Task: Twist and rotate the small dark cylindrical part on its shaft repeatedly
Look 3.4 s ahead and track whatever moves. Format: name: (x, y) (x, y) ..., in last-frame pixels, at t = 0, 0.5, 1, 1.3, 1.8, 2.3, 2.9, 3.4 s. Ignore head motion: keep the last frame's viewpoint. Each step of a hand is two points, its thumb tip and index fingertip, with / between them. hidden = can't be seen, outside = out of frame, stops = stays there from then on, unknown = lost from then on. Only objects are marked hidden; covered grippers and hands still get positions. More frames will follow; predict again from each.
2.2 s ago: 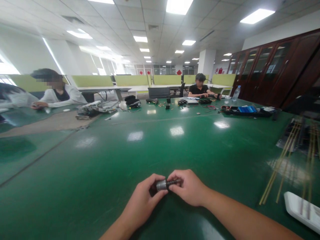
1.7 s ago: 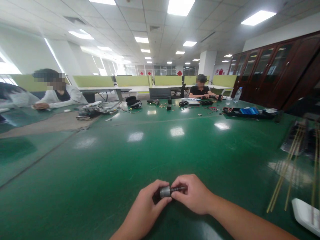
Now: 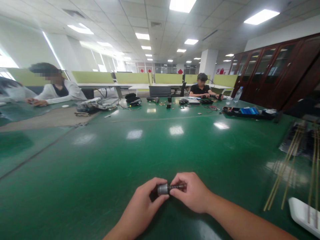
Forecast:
silver cylindrical part with dark shaft: (166, 189) (166, 189) (165, 189) (164, 188) (164, 188) (164, 187) (163, 186) (162, 184)
left hand: (166, 196)/(168, 187) (165, 195)/(166, 185) (164, 194)/(166, 185) (164, 194)/(165, 184) (163, 193)/(165, 184) (163, 193)/(164, 184) (162, 191)/(164, 181) (161, 190)/(162, 180)
right hand: (172, 193)/(172, 191) (172, 193)/(172, 191) (173, 192)/(172, 190) (173, 191)/(172, 190) (174, 191)/(173, 189) (175, 190)/(174, 188) (176, 188)/(176, 186) (177, 186)/(177, 185)

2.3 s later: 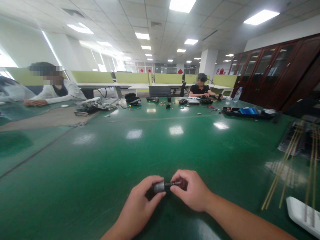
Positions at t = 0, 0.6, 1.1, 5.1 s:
left hand: (162, 192)/(163, 183) (161, 191)/(162, 181) (160, 189)/(161, 180) (156, 196)/(152, 183)
right hand: (173, 189)/(173, 188) (175, 188)/(175, 186) (176, 185)/(176, 184) (172, 199)/(168, 183)

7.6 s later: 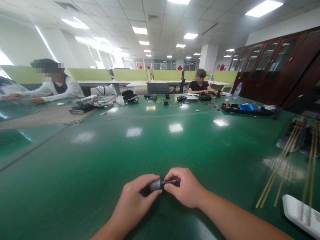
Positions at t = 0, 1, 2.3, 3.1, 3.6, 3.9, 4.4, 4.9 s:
silver cylindrical part with dark shaft: (159, 185) (157, 183) (154, 181) (153, 180) (153, 180) (153, 180) (152, 179) (147, 174)
left hand: (157, 189)/(159, 180) (157, 188)/(157, 178) (154, 185)/(154, 177) (153, 184)/(153, 176) (152, 184)/(152, 176) (152, 184)/(152, 176) (152, 184)/(152, 175) (151, 178)/(145, 170)
right hand: (167, 187)/(166, 186) (167, 184)/(166, 184) (168, 180)/(168, 182) (170, 179)/(169, 181) (170, 178)/(170, 180) (170, 178)/(170, 180) (170, 176)/(170, 179) (179, 158)/(179, 170)

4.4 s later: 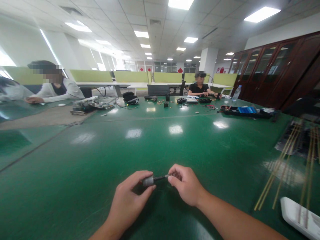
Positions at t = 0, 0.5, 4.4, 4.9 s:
silver cylindrical part with dark shaft: (151, 180) (147, 175) hidden hidden
left hand: (152, 185)/(151, 176) (151, 179)/(145, 171) unknown
right hand: (170, 178)/(170, 180) (179, 160)/(178, 172) (160, 181)/(162, 196) (157, 186)/(162, 197)

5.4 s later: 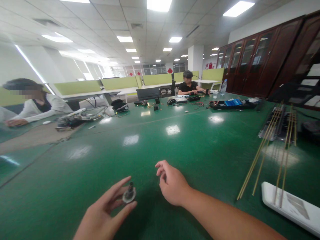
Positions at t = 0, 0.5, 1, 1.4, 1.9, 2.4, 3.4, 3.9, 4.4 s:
silver cylindrical part with dark shaft: (130, 194) (144, 187) (146, 189) (146, 189) (147, 190) (148, 190) (147, 190) stops
left hand: (135, 202)/(128, 183) (146, 192)/(145, 183) (147, 194)/(148, 185) (148, 194)/(149, 187) (149, 194)/(149, 187) (148, 195)/(150, 187) (148, 194)/(149, 187) stops
right hand: (164, 181)/(156, 169) (163, 186)/(154, 172) (156, 191)/(152, 184) (154, 193)/(151, 187) (154, 193)/(152, 189) (154, 194)/(153, 190) (154, 193)/(153, 190) (153, 192)/(154, 189) (154, 191)/(155, 187)

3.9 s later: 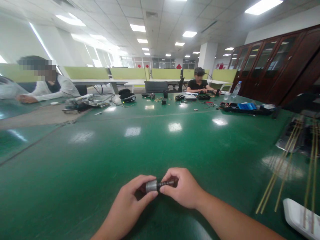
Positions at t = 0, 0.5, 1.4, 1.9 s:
silver cylindrical part with dark shaft: (154, 186) (153, 185) (150, 182) (149, 182)
left hand: (156, 191)/(156, 183) (154, 191)/(155, 181) (151, 189)/(150, 178) (151, 188)/(149, 178)
right hand: (162, 190)/(163, 187) (162, 189)/(164, 185) (164, 184)/(166, 182) (164, 183)/(168, 180)

